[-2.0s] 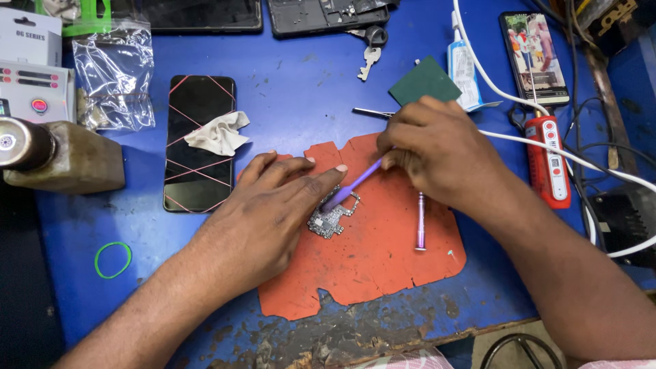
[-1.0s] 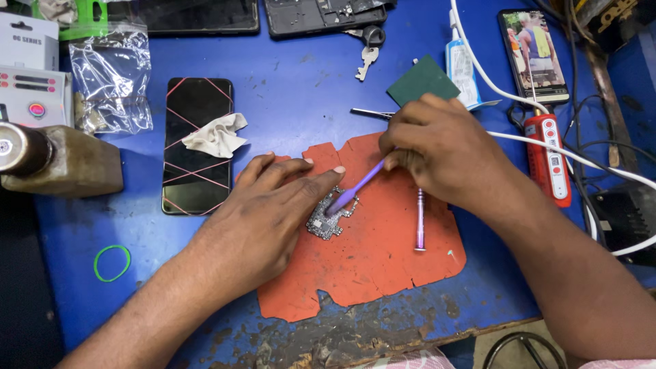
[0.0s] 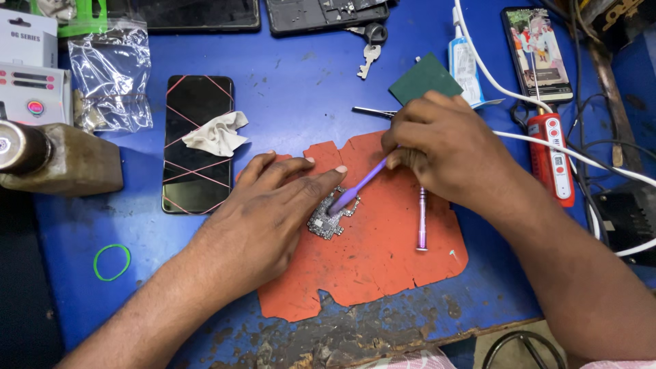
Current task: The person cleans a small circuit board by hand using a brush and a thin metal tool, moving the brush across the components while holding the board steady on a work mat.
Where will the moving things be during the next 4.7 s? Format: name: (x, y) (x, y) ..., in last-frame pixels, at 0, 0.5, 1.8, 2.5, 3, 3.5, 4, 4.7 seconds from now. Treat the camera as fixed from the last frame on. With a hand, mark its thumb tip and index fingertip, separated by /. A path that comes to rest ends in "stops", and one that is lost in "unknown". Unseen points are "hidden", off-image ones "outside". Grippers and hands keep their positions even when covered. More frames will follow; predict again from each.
purple toothbrush: (362, 184) (343, 215) (348, 205) (346, 206) (353, 199) (351, 197) (355, 199) (348, 191)
right hand: (391, 154)/(388, 149) (381, 190)/(368, 184) (385, 180)/(372, 174) (383, 181)/(371, 174) (385, 174)/(376, 166) (385, 176)/(378, 167) (389, 171)/(380, 166) (381, 172)/(378, 163)

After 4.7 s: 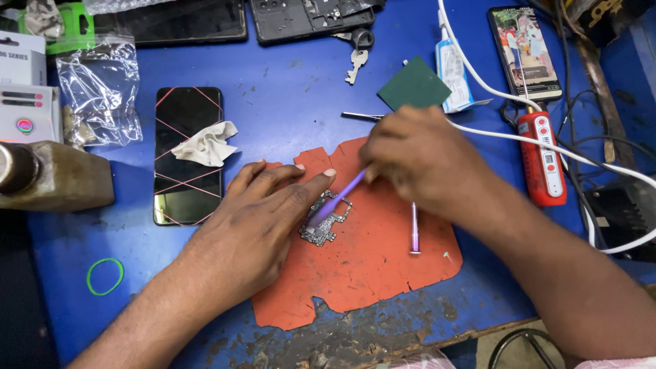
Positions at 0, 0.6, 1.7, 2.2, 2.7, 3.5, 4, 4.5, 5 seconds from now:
purple toothbrush: (340, 196) (326, 213) (339, 197) (336, 197) (330, 215) (347, 185) (326, 219) (349, 185) (325, 217)
right hand: (373, 176)/(370, 167) (366, 192)/(352, 186) (370, 176)/(369, 165) (370, 178)/(368, 169) (376, 195)/(359, 190) (380, 159)/(376, 155) (374, 197)/(354, 189) (378, 160)/(377, 153) (372, 199)/(357, 192)

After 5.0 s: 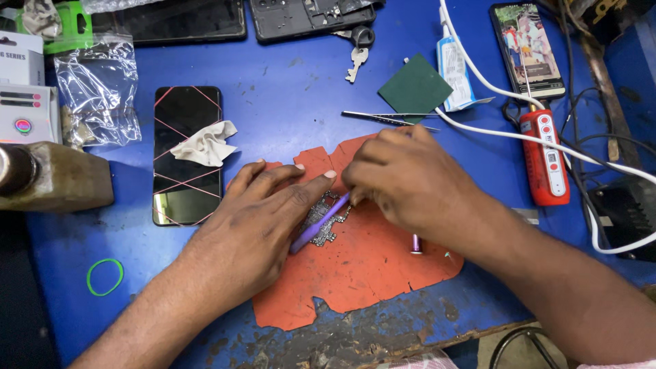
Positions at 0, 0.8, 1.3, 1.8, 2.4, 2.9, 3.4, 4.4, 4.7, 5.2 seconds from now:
purple toothbrush: (326, 217) (335, 208) (339, 195) (338, 204) (328, 219) (350, 185) (330, 221) (337, 214) (334, 218) (349, 193)
right hand: (373, 199)/(358, 192) (375, 187)/(364, 180) (375, 177)/(371, 169) (380, 180)/(369, 172) (374, 195)/(357, 189) (378, 156)/(377, 150) (380, 195)/(360, 189) (377, 188)/(365, 181) (379, 192)/(361, 185) (380, 164)/(375, 159)

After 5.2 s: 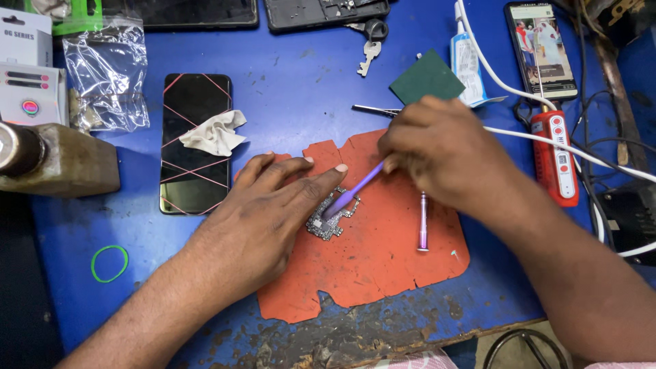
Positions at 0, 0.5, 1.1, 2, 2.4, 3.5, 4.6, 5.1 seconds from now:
purple toothbrush: (358, 189) (349, 203) (342, 209) (342, 210) (351, 200) (362, 175) (343, 202) (360, 180)
left hand: (282, 226)/(335, 170) (288, 218)/(331, 167) (324, 328)/(314, 332) (329, 350)/(313, 362) (333, 328)/(313, 348) (312, 176)/(304, 171) (313, 199)/(323, 186) (316, 199)/(322, 186)
right hand: (390, 160)/(385, 155) (393, 177)/(379, 170) (377, 183)/(374, 176) (378, 186)/(377, 180) (381, 175)/(380, 168) (389, 148)/(385, 144) (387, 175)/(376, 174) (387, 154)/(387, 147)

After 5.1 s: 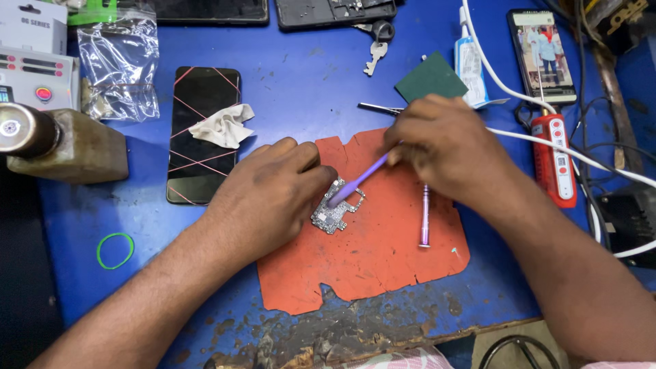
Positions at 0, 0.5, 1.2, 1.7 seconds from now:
purple toothbrush: (362, 178) (344, 202) (343, 207) (370, 179)
right hand: (389, 154)/(390, 147) (383, 178)/(376, 174) (384, 183)/(373, 178) (398, 154)/(396, 144)

